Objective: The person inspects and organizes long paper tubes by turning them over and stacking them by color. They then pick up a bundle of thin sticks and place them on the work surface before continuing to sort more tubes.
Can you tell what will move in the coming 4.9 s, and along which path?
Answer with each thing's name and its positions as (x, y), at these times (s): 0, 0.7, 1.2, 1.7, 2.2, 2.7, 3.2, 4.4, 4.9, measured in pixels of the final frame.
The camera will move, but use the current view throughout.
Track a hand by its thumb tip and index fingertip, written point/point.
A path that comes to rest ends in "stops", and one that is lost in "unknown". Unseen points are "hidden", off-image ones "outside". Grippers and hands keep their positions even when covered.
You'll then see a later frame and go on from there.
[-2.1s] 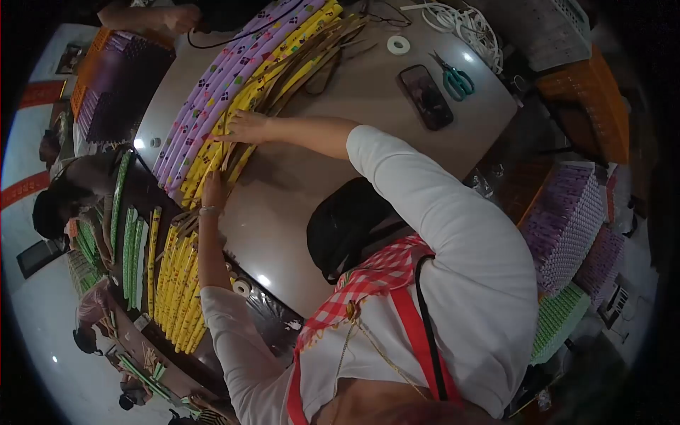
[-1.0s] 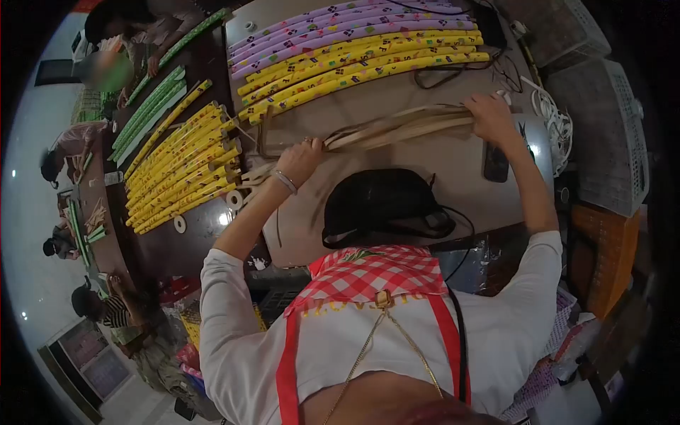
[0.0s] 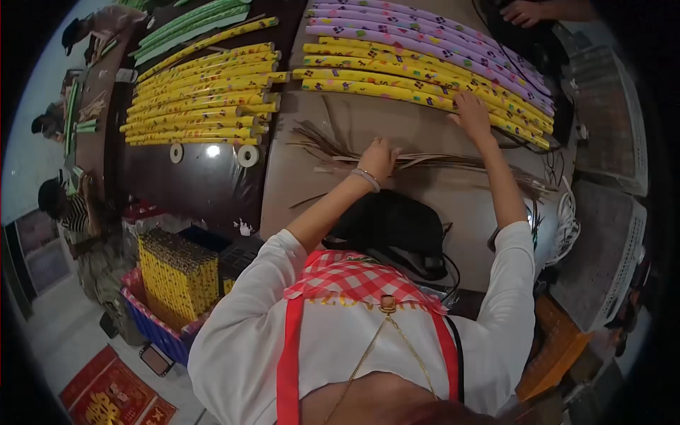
bundle of thin brown strips: (425, 160) (438, 147) stops
yellow patterned paper tube: (436, 101) (370, 307) (366, 380) (153, 259) (132, 185) (110, 181) (138, 132) (220, 96) (222, 98)
left hand: (398, 153)/(389, 137) (392, 150)/(396, 141) (278, 183)/(288, 164) (176, 187)/(180, 165) (162, 164)/(169, 147) (136, 200)/(134, 191) (192, 188)/(198, 180) (190, 110)/(185, 99) (201, 107)/(195, 97)
right hand: (451, 114)/(455, 100) (488, 188)/(493, 171) (497, 260)/(512, 241) (387, 212)/(386, 200) (317, 169)/(301, 155) (156, 178)/(159, 156) (135, 129)/(133, 111) (454, 72)/(455, 90) (465, 86)/(453, 93)

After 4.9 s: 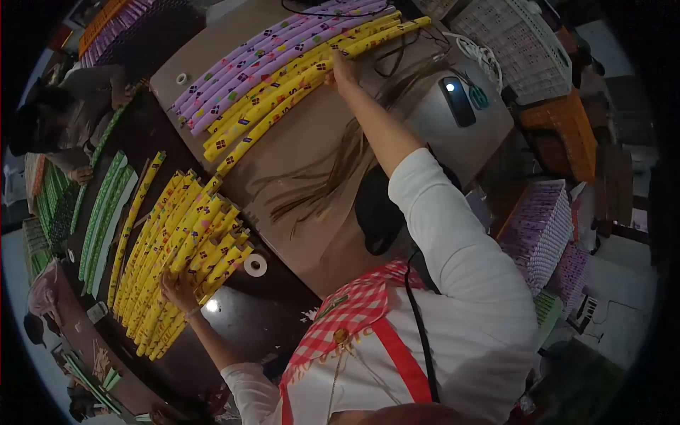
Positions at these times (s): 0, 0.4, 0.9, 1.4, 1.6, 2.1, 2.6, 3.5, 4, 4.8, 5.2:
yellow patterned paper tube: (186, 250) (171, 268) (166, 291) (166, 291) (166, 291) (166, 291) (166, 291) (166, 291) (166, 291) hidden hidden
yellow patterned paper tube: (313, 79) (367, 82) (398, 156) (315, 197) (236, 255) (184, 288) (189, 295) (156, 266) (172, 260) (168, 250) (168, 250)
yellow patterned paper tube: (292, 103) (292, 103) (292, 103) (292, 103) (292, 103) (292, 103) (292, 103) (292, 103) (292, 103) (301, 97) (382, 134)
left hand: (180, 271)/(167, 269) (180, 274)/(162, 266) (214, 265)/(197, 251) (304, 279)/(306, 258) (233, 285)/(230, 262) (213, 299)/(210, 286) (173, 320)/(172, 312) (146, 304)/(140, 314) (152, 290)/(143, 300) (153, 289)/(143, 295) (150, 276)/(134, 280)
right hand: (335, 53)/(331, 66) (409, 74)/(387, 73) (430, 165)/(422, 146) (313, 245)/(294, 210) (277, 300)/(254, 244) (292, 275)/(275, 259) (291, 261)/(271, 253) (180, 244)/(168, 235) (179, 256)/(167, 253) (307, 78)/(311, 84) (398, 91)/(383, 96)

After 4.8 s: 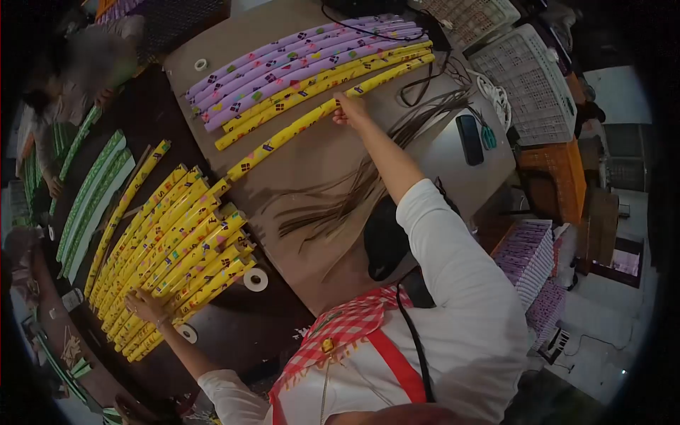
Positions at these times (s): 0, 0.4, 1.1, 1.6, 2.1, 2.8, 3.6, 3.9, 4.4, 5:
yellow patterned paper tube: (324, 110) (413, 170) (302, 281) (270, 298) (271, 286) (345, 135) (224, 285) (228, 283) (219, 272) (235, 299)
left hand: (138, 288)/(126, 293) (141, 280)/(122, 282) (306, 308)/(316, 284) (231, 329)/(242, 310) (240, 319)/(252, 300) (263, 294)/(272, 277) (329, 291)/(313, 270) (229, 301)/(219, 289) (247, 307)/(245, 282) (237, 317)/(234, 306)
right hand: (337, 93)/(338, 100) (444, 136)/(427, 137) (369, 298)/(371, 286) (401, 289)/(405, 266) (408, 286)/(412, 268) (394, 269)/(399, 270) (358, 297)/(364, 281) (357, 294)/(360, 280) (367, 276)/(367, 269) (351, 281)/(343, 278)

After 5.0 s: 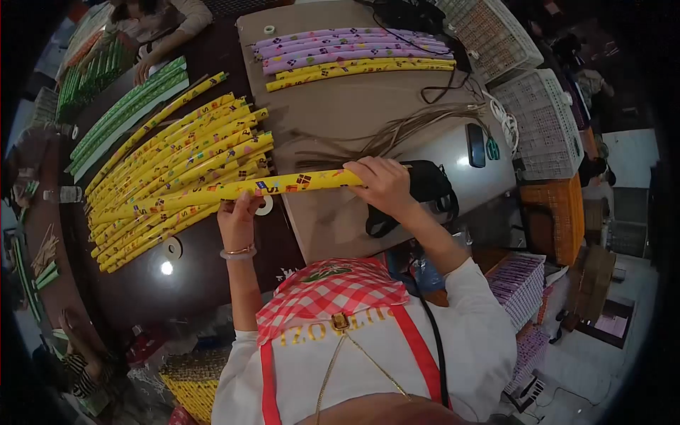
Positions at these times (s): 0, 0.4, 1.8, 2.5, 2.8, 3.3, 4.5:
yellow patterned paper tube: (244, 189) (213, 197) (221, 207) (216, 207) (214, 208) (220, 207) (205, 211)
left hand: (243, 192)/(244, 186) (233, 195)/(234, 189) (240, 206)/(238, 200) (237, 207)/(236, 199) (234, 208)/(233, 202) (239, 207)/(236, 199) (251, 205)/(242, 194)
right hand: (356, 185)/(352, 167) (343, 178)/(336, 161) (312, 197)/(314, 178) (311, 192)/(312, 179) (311, 198)/(308, 183) (298, 195)/(303, 176) (299, 205)/(288, 184)

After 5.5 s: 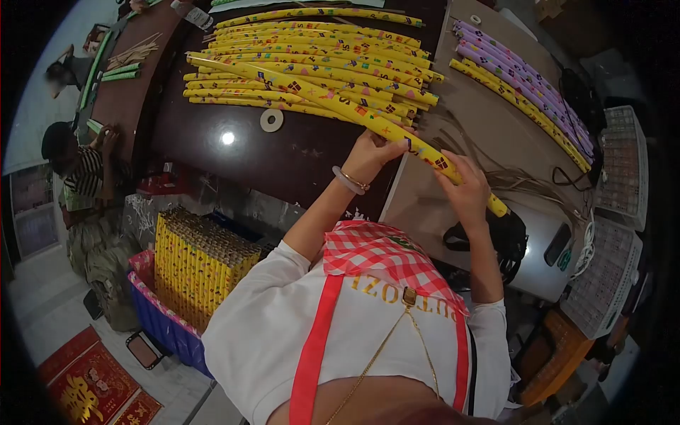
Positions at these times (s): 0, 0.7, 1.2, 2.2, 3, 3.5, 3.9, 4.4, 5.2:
yellow patterned paper tube: (356, 113) (347, 109) (346, 111) (301, 81) (324, 82) (324, 82) (311, 82) (305, 84) (343, 95)
yellow patterned paper tube: (529, 108) (529, 108) (529, 108) (529, 108) (529, 108) (517, 110) (540, 149) (533, 213) (490, 188)
left hand: (403, 142)/(403, 123) (320, 107)/(358, 100) (327, 95)/(342, 94) (254, 75)/(232, 79) (272, 76)/(248, 77) (296, 91)/(285, 95) (293, 78)/(289, 89) (287, 83)/(282, 87) (473, 165)/(480, 161)
right hand: (440, 173)/(447, 152) (440, 178)/(446, 158) (445, 181)/(450, 161) (357, 96)/(358, 80) (539, 129)/(536, 130) (548, 132)/(543, 130) (573, 170)/(568, 168) (596, 230)/(593, 220) (483, 212)/(482, 206)

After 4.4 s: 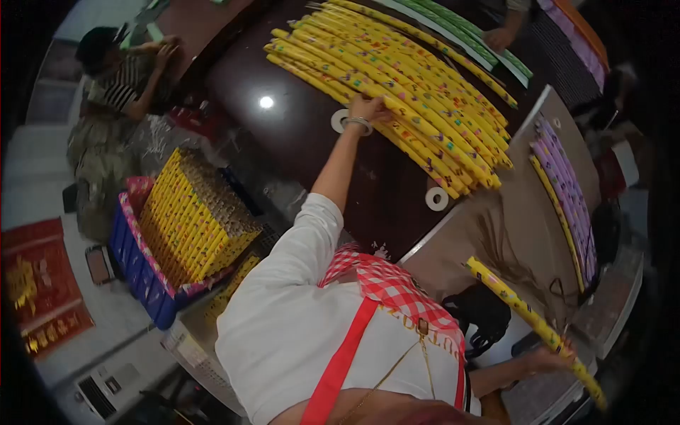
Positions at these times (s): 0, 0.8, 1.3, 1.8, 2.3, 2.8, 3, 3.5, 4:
yellow patterned paper tube: (398, 108) (460, 162) hidden hidden hidden hidden hidden hidden hidden
yellow patterned paper tube: (537, 321) (528, 317) (470, 216) (457, 224) (427, 198) (410, 143) (412, 115) (423, 116) (423, 116)
left hand: (382, 97)/(372, 97) (514, 265)/(517, 262) (450, 179)/(466, 172) (432, 186)/(435, 169) (393, 161)/(398, 139) (354, 89)/(353, 93) (346, 71)/(346, 77) (313, 72)/(316, 78) (344, 79)/(340, 85)
right hand: (570, 349)/(571, 341) (500, 303)/(500, 296) (474, 305)/(477, 295) (483, 290)/(495, 278) (478, 287)/(488, 275) (476, 229)/(476, 225) (476, 185)/(484, 174) (534, 196)/(538, 196) (575, 225)/(568, 238)

